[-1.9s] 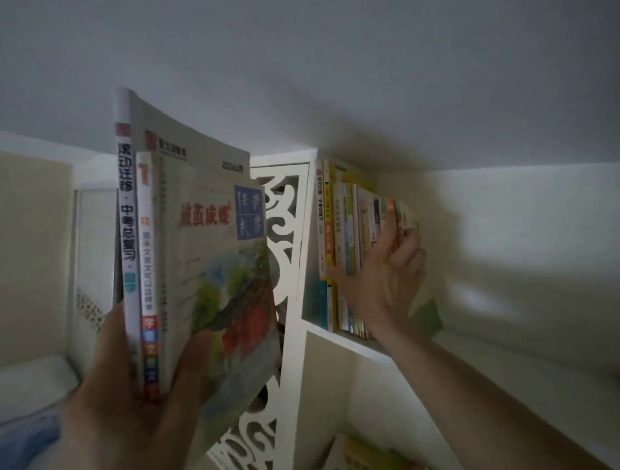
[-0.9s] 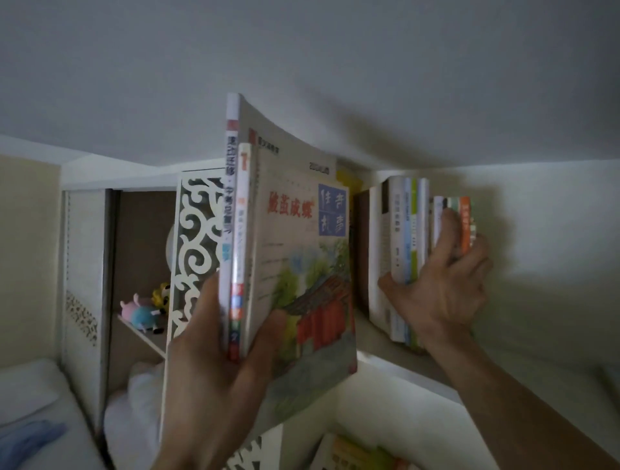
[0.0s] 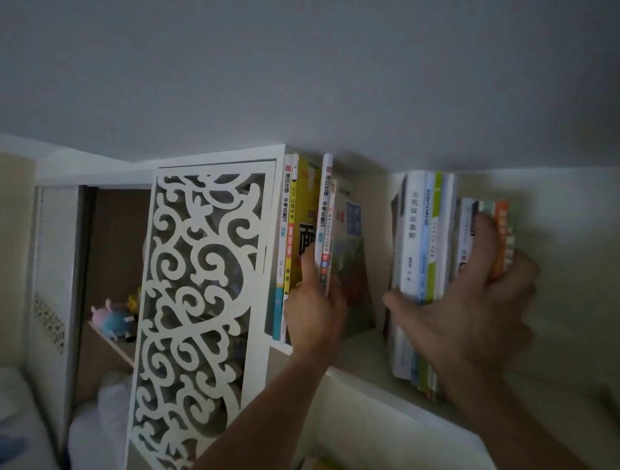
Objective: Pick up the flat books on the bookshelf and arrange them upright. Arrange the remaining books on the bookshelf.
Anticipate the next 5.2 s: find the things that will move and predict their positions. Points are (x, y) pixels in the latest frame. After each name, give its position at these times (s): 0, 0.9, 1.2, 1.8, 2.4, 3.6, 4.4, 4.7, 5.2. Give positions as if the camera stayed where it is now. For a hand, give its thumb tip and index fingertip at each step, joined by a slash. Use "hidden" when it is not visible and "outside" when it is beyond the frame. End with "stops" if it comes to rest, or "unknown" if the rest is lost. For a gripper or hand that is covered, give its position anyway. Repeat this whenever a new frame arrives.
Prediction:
bunch of white workbooks with a red temple cover: (337, 247) (303, 233) (302, 246) stops
bunch of white, blue and green-spined books: (422, 266) (342, 271) (333, 258) (325, 261) stops
bunch of paperbacks with orange, green and white spines: (489, 262) (397, 291) (382, 272) (374, 271) (374, 277) stops
pale yellow textbook: (455, 252) (369, 295) (353, 277) (346, 269) (348, 282) stops
left hand: (334, 274)/(314, 244) (309, 307)/(303, 282) (321, 288)/(290, 257) (347, 322)/(307, 271) (326, 296)/(267, 274) outside outside outside (556, 294)/(526, 287)
right hand: (392, 299)/(481, 224) (360, 395)/(405, 286) (341, 344)/(399, 286) (351, 326)/(386, 270) (367, 344)/(404, 261) outside outside outside outside

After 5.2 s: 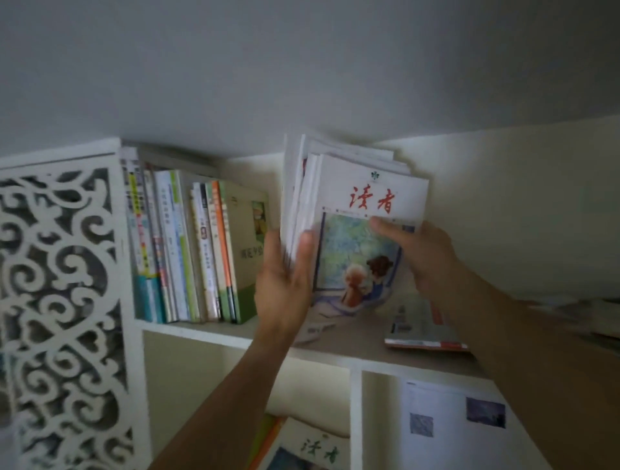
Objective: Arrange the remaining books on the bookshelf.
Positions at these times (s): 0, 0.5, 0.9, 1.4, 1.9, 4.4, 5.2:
bunch of paperbacks with orange, green and white spines: (225, 250) (225, 250) (225, 250) (225, 250) (225, 250) hidden (282, 235)
pale yellow textbook: (199, 257) (199, 257) (199, 257) (199, 257) (199, 257) hidden (255, 238)
stack of white magazines with red title and cartoon cover: (356, 237) (355, 246) (345, 245) (318, 236) (240, 234) hidden (192, 233)
left hand: (310, 238)/(301, 237) (287, 251)/(278, 248) (292, 251)/(272, 242) (316, 265)/(292, 250) (256, 258)/(214, 232) unknown
right hand: (366, 223)/(380, 216) (395, 241)/(401, 236) (385, 235)/(390, 228) (334, 221)/(325, 216) (263, 237)/(290, 238) unknown

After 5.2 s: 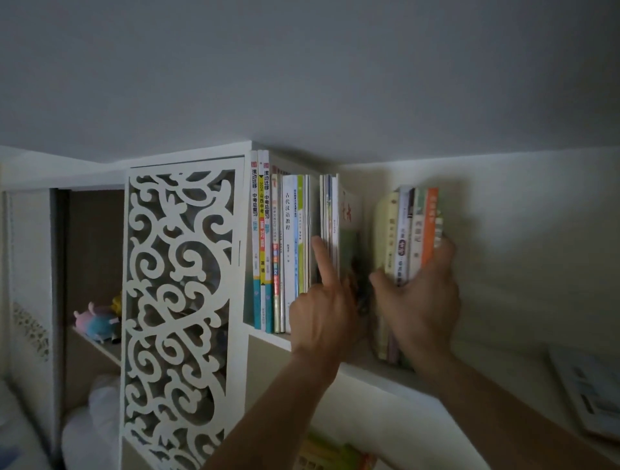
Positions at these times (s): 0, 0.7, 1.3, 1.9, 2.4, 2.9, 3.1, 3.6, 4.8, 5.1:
bunch of paperbacks with orange, green and white spines: (418, 257) (355, 258) (362, 271) (357, 267) (372, 267) (392, 267) (391, 265) (351, 273) (346, 268) (346, 268)
pale yellow textbook: (387, 257) (329, 235) (328, 229) (327, 224) (330, 239) (356, 231) (345, 238) (249, 296) (376, 261) (377, 275)
stack of white magazines with red title and cartoon cover: (337, 247) (323, 249) stops
left hand: (350, 275)/(319, 238) (334, 265)/(322, 222) (363, 229)/(353, 202) (337, 259)/(323, 230) (346, 291)/(328, 254) (365, 276)/(353, 237) (351, 267)/(339, 240) (234, 317)/(198, 288) (395, 279)/(360, 234) (354, 268)/(338, 224)
right hand: (376, 272)/(429, 238) (351, 262)/(376, 229) (373, 235)/(381, 221) (347, 204)/(353, 192) (347, 208)/(353, 189) (370, 211)/(382, 192) (370, 210)/(383, 193) (330, 186)/(330, 192) (388, 275)/(386, 270) (382, 279)/(384, 276)

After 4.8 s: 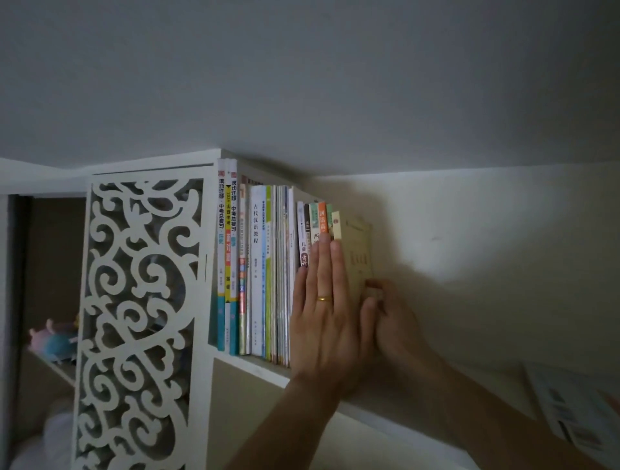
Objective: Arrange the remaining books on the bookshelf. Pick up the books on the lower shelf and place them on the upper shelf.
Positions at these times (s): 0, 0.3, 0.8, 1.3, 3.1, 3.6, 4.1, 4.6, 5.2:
pale yellow textbook: (353, 276) (352, 291) (352, 282) stops
green-titled magazine bunched with red books: hidden hidden outside outside outside outside outside (482, 264) (454, 291)
left hand: (369, 296)/(333, 249) (325, 287)/(308, 238) (313, 295)/(289, 251) outside/(368, 411) outside unknown
right hand: (364, 292)/(361, 286) (356, 297)/(359, 293) (334, 366)/(355, 318) outside outside unknown

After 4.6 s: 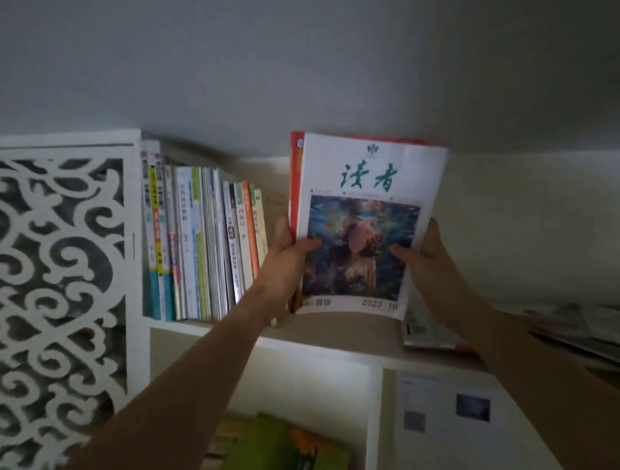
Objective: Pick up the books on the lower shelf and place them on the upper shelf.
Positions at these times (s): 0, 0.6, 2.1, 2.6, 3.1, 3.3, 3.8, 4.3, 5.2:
bunch of paperbacks with orange, green and white spines: (243, 242) (243, 242) (243, 242) (252, 251) (294, 245) (338, 248) (312, 248) (255, 231) (258, 293)
pale yellow textbook: (267, 233) (267, 233) (267, 233) (275, 250) (318, 223) (371, 217) (341, 222) (277, 223) (285, 292)
green-titled magazine bunched with red books: (363, 228) (349, 250) (106, 267) (139, 267) (166, 267) (222, 240) (247, 241) (231, 288) (231, 288)
left hand: (315, 240)/(310, 210) (334, 265)/(310, 251) (119, 297)/(111, 289) unknown
right hand: (390, 243)/(403, 211) (359, 280)/(370, 261) (222, 248)/(271, 222) (224, 256)/(272, 215) (267, 253)/(311, 211) (312, 246)/(362, 217) (286, 251)/(336, 214) (242, 238)/(284, 216) (303, 372)/(306, 344)

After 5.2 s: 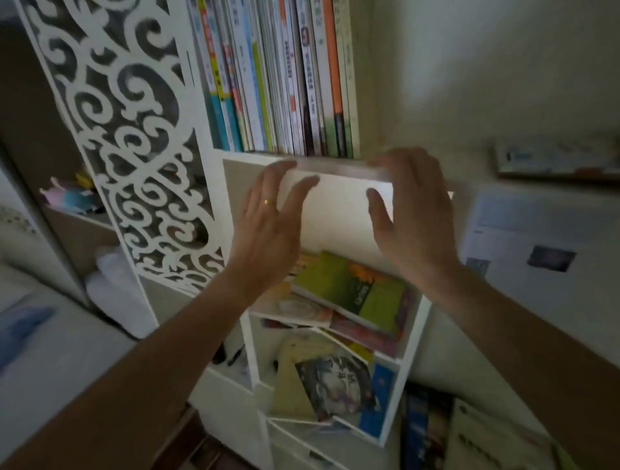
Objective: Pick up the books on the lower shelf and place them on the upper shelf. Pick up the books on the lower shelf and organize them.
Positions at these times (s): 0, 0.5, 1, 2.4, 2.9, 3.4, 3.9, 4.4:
green textbook with an orange flower: (351, 289) (350, 282) (348, 241) (304, 313) (316, 340) (334, 381) (382, 454) outside
orange and cream book: (295, 300) (295, 300) (301, 285) (304, 352) hidden hidden hidden hidden
left hand: (299, 209)/(306, 180) (307, 317)/(289, 300) (271, 308)/(257, 300) (280, 311)/(277, 313) unknown
right hand: (376, 192)/(381, 165) (337, 315)/(343, 295) (357, 251)/(367, 252) (323, 305)/(332, 283) unknown

